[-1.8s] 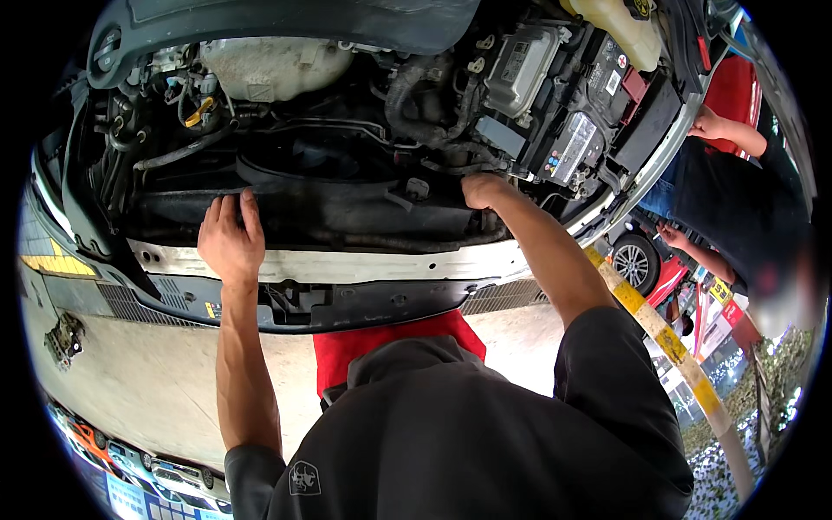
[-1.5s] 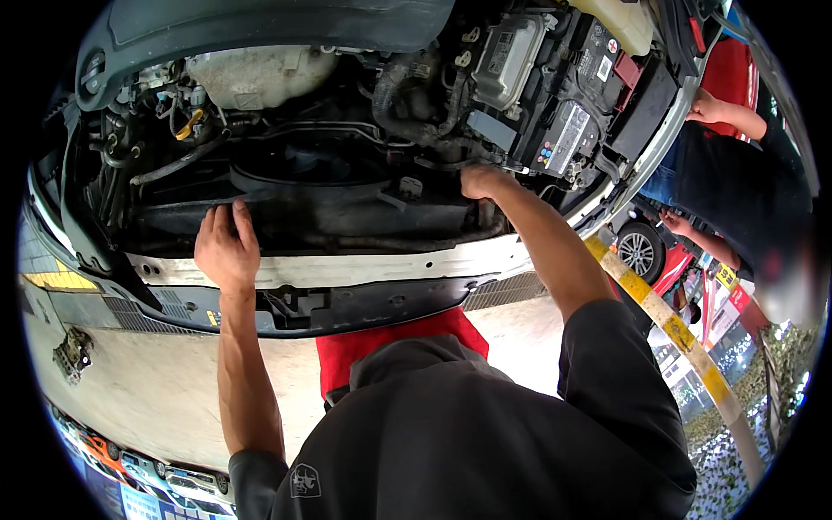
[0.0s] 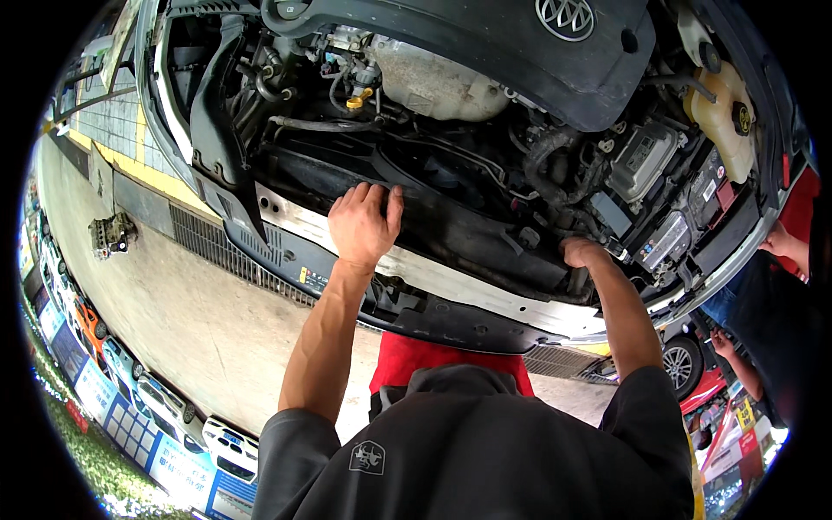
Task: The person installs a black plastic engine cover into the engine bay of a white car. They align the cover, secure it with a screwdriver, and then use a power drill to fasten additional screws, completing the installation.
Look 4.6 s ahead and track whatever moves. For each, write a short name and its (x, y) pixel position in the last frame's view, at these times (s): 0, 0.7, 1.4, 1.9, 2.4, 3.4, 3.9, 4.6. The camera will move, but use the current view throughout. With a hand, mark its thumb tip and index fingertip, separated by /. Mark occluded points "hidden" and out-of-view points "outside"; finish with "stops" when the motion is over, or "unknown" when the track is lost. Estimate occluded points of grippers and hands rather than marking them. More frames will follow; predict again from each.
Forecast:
left hand: (397, 188)/(382, 205) (394, 188)/(381, 198) (387, 183)/(375, 190) (384, 181)/(369, 188) (389, 180)/(373, 190) (387, 181)/(373, 190) (390, 183)/(375, 195) (397, 183)/(381, 198)

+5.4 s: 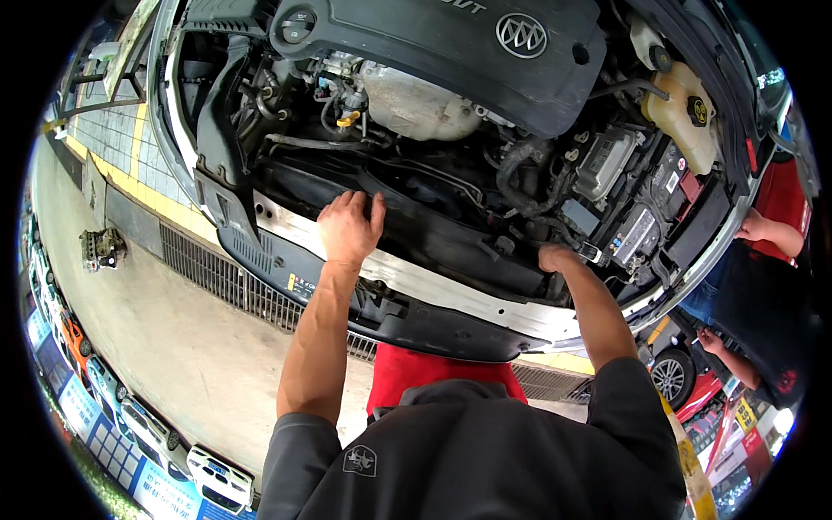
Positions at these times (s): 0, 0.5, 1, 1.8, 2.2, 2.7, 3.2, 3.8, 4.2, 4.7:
small metal wrench: hidden hidden hidden (557, 250) (630, 198) (696, 26) outside outside (361, 143) (298, 155)
left hand: (378, 195)/(364, 210) (377, 193)/(364, 206) (375, 194)/(361, 208) (373, 192)/(357, 208) (372, 194)/(359, 208) (373, 197)/(361, 210) (373, 199)/(360, 214) (383, 198)/(367, 209) (327, 268)/(320, 249) (197, 109)/(192, 102)
right hand: (546, 264)/(548, 264) (545, 262)/(546, 263) (542, 264)/(546, 270) (548, 254)/(550, 254) (623, 194)/(611, 182) (684, 13)/(686, 16) outside outside (363, 153)/(361, 134) (301, 167)/(297, 147)

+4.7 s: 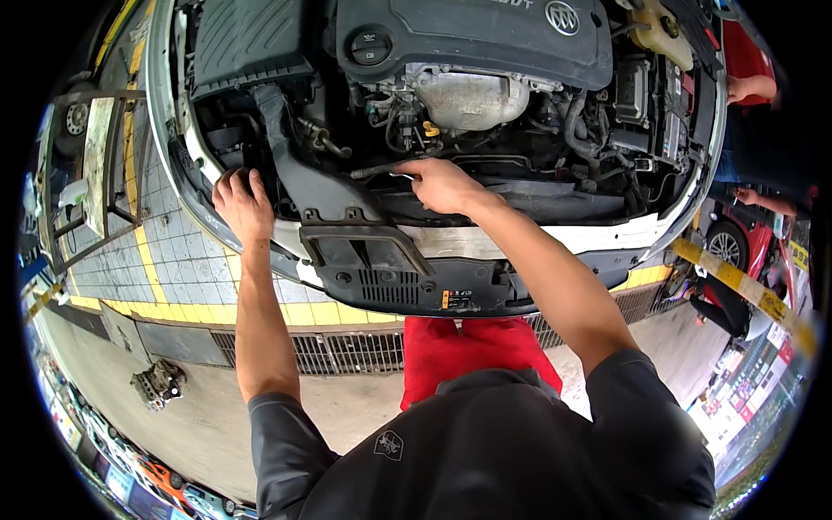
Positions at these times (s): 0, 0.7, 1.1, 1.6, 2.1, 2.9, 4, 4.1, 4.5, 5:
small metal wrench: (404, 175) (375, 183) hidden hidden hidden hidden hidden hidden hidden hidden
left hand: (254, 173)/(242, 170) (253, 174)/(244, 176) (258, 174)/(249, 175) (263, 171)/(254, 172) (265, 166)/(255, 170) (273, 161)/(265, 169) stops
right hand: (417, 185)/(396, 170) (384, 191)/(373, 188) (363, 210)/(360, 213) (357, 212)/(359, 214) (382, 196)/(372, 195) (384, 180)/(387, 176) (368, 185)/(375, 183) (367, 186)/(375, 182) (368, 187)/(370, 179) (376, 188)/(373, 180)

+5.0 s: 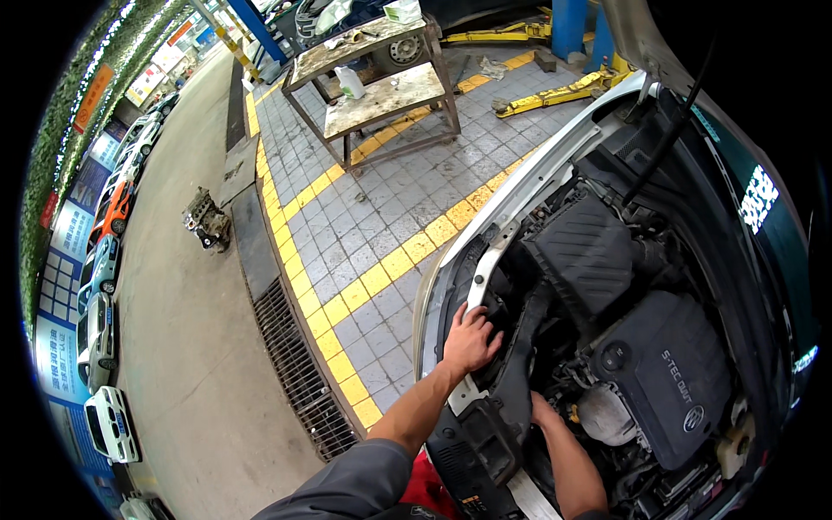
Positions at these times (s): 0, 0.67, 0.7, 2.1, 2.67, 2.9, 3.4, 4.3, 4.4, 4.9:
right hand: (509, 404)/(511, 395) (514, 391)/(507, 402) stops

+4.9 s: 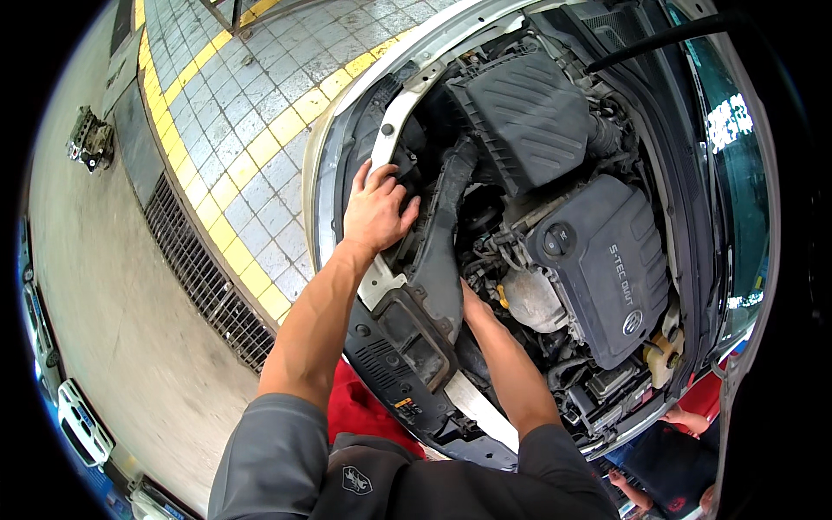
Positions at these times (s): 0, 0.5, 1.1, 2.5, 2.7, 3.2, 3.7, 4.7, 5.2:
right hand: (436, 266)/(426, 272) (429, 264)/(421, 271) (431, 260)/(420, 267) (428, 260)/(416, 265) (428, 258)/(416, 265) (420, 264)/(409, 268) (417, 268)/(413, 273) (403, 270)/(407, 270) (411, 277)/(409, 272)

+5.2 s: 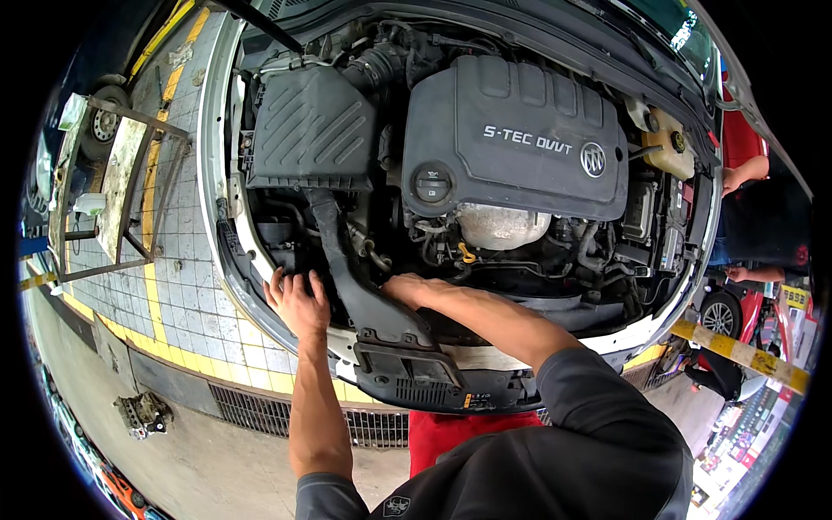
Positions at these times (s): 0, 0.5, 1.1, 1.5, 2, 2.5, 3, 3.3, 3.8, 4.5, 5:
small metal wrench: hidden hidden (499, 175) (582, 26) (566, 10) (534, 6) (500, 4) hidden hidden hidden hidden
left hand: (313, 273)/(304, 277) (312, 273)/(305, 280) (310, 275)/(304, 279) (309, 275)/(302, 281) (309, 276)/(302, 281) (308, 274)/(300, 278) (309, 274)/(301, 278) (303, 275)/(295, 279) (306, 261)/(292, 254) (503, 294)/(494, 273) (491, 284)/(478, 266)
right hand: (388, 308)/(388, 303) (397, 305)/(394, 303) (501, 177)/(498, 174) (575, 27)/(577, 24) (557, 9)/(567, 8) (494, 5)/outside (493, 6)/outside (561, 59)/(578, 41) (551, 402)/(551, 398) (541, 405)/(542, 400) (590, 320)/(592, 322)

